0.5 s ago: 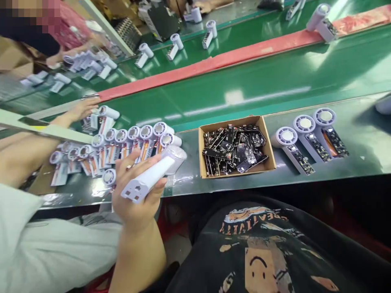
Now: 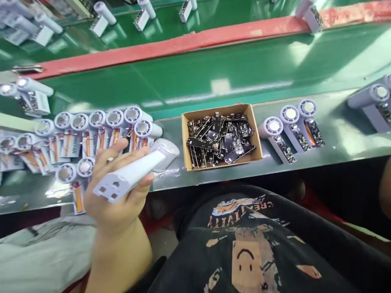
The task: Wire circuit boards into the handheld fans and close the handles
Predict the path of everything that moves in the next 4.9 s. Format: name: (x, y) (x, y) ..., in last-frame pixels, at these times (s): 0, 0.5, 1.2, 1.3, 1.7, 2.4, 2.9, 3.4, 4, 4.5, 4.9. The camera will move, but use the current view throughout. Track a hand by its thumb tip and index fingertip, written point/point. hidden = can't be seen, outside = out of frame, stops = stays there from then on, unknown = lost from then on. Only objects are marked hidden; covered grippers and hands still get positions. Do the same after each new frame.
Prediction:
lavender handheld fan with orange battery: (139, 168) (143, 205) (208, 163) (207, 164) (203, 166) (205, 172) (207, 174) (207, 173) (213, 174) (212, 174) (207, 174)
black circuit board: hidden hidden hidden hidden hidden hidden hidden (180, 133) (203, 195) (194, 187) (189, 192)
left hand: (148, 172)/(140, 154) (156, 206)/(145, 187) (203, 176)/(209, 164) (191, 173)/(195, 163) (205, 172)/(207, 168) (204, 180)/(207, 181) (183, 155)/(194, 148) (181, 138)/(185, 135) (208, 184)/(210, 183) (206, 178)/(204, 178) (204, 184)/(203, 184)

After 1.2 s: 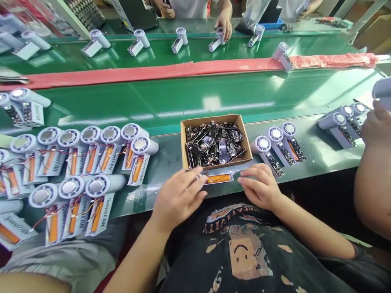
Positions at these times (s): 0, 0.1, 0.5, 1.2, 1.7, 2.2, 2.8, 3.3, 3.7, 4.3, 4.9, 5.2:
lavender handheld fan with orange battery: (209, 177) (207, 179) (203, 180) (205, 187) (206, 188) (206, 187) (212, 188) (212, 188) (206, 189) stops
black circuit board: hidden hidden hidden hidden hidden (186, 150) (203, 210) (194, 202) (189, 207) (185, 205) (190, 214) (191, 208)
left hand: (205, 190)/(210, 178) (192, 188)/(196, 178) (205, 186)/(207, 182) (204, 194)/(206, 196) (186, 170)/(197, 163) (187, 154)/(191, 152) (207, 198)/(210, 197) (206, 192)/(204, 193) (204, 198)/(202, 199) (202, 199)/(199, 198) (202, 202)/(202, 202) (196, 209)/(196, 199)
right hand: (243, 183)/(236, 181) (234, 189)/(227, 187) (212, 190)/(210, 182) (215, 200)/(213, 197) (213, 194)/(212, 195) (208, 191)/(207, 190) (215, 177)/(212, 178) (223, 196)/(214, 191) (207, 195)/(202, 194) (202, 196)/(201, 196) (204, 196)/(206, 199) (210, 194)/(210, 198)

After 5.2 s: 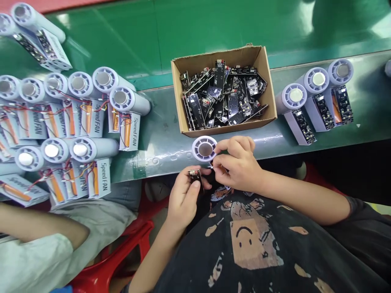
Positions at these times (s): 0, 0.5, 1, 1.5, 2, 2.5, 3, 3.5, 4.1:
black circuit board: (194, 177) (201, 175) (201, 174) (202, 175) (198, 173) (199, 176) (197, 174) stops
left hand: (200, 179)/(201, 168) (202, 177)/(204, 164) (201, 176)/(205, 162) (203, 177)/(206, 161) (201, 174)/(201, 162) (203, 179)/(202, 168) (202, 176)/(199, 166) (203, 176)/(196, 168) (200, 176)/(196, 168)
right hand: (217, 163)/(217, 167) (211, 164)/(213, 168) (209, 164)/(211, 167) (207, 164)/(209, 167) (221, 174)/(212, 165) (222, 161)/(219, 158) (230, 150)/(225, 137) (216, 174)/(211, 171) (226, 170)/(221, 174)

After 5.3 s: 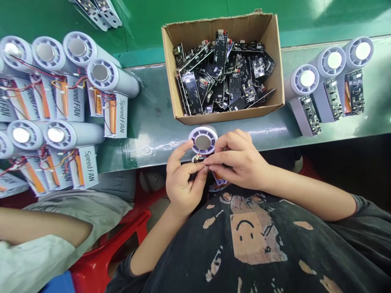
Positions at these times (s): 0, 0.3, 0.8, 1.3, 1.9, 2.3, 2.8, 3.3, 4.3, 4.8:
black circuit board: (196, 161) (197, 162) (201, 165) (202, 165) (204, 166) (198, 164) (199, 166) (199, 162) (203, 163) (207, 167)
left hand: (205, 166)/(206, 167) (205, 168)/(203, 164) (202, 171)/(200, 158) (203, 170)/(202, 157) (206, 171)/(206, 158) (200, 167)/(199, 156) (208, 172)/(207, 170) (201, 167)/(203, 174) (204, 171)/(202, 164) (207, 175)/(207, 167)
right hand: (209, 163)/(204, 163) (209, 162)/(207, 164) (209, 159)/(213, 166) (207, 159)/(214, 166) (209, 157)/(215, 166) (213, 160)/(212, 161) (210, 164)/(211, 167) (207, 169)/(209, 168) (208, 159)/(215, 166) (207, 161)/(210, 162)

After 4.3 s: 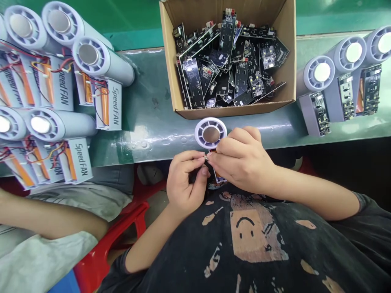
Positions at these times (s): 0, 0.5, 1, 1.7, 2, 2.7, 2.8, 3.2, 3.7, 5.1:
lavender handheld fan with orange battery: (213, 147) (214, 147) (214, 147) (212, 149) (212, 148) (212, 154) (211, 156) (207, 154) (205, 150) (205, 148)
black circuit board: (204, 161) (208, 165) (218, 172) (228, 159) (226, 163) (225, 168) (226, 166) (216, 170) (209, 164) (224, 154)
left hand: (205, 169)/(203, 162) (208, 173)/(207, 165) (236, 209)/(203, 151) (211, 163)/(218, 147) (216, 160)/(222, 145) (213, 158)/(217, 154) (211, 159)/(215, 156) (210, 157)/(212, 155) (207, 155)/(204, 155) (198, 155)/(203, 153)
right hand: (210, 157)/(217, 164) (208, 159)/(211, 160) (219, 177)/(224, 177) (227, 172)/(220, 164) (226, 177)/(223, 172) (223, 176)/(221, 171) (224, 177)/(222, 171) (221, 183)/(219, 177) (211, 175)/(214, 171) (221, 159)/(218, 151)

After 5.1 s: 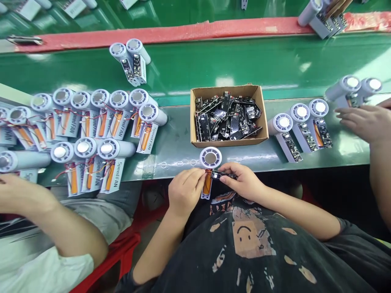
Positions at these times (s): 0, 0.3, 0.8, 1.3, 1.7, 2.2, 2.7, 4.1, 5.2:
lavender handheld fan with orange battery: (209, 168) (213, 168) (216, 168) (217, 169) (218, 166) (219, 168) (221, 167) (224, 170) (226, 170)
black circuit board: (223, 174) (227, 173) (226, 174) hidden hidden hidden (228, 171) (233, 170) (234, 170)
left hand: (203, 173)/(207, 172) (210, 174)/(211, 172) (213, 180)/(217, 169) (212, 181)/(214, 171) (216, 177)/(213, 172) (216, 187)/(218, 174) (218, 181)/(218, 170) (225, 170)/(223, 158) (227, 170)/(224, 156)
right hand: (220, 178)/(218, 172) (227, 174)/(222, 170) (227, 179)/(221, 171) (227, 179)/(222, 172) (228, 178)/(224, 170) (231, 178)/(225, 168) (234, 177)/(228, 168) (240, 176)/(235, 169) (244, 179)/(232, 173)

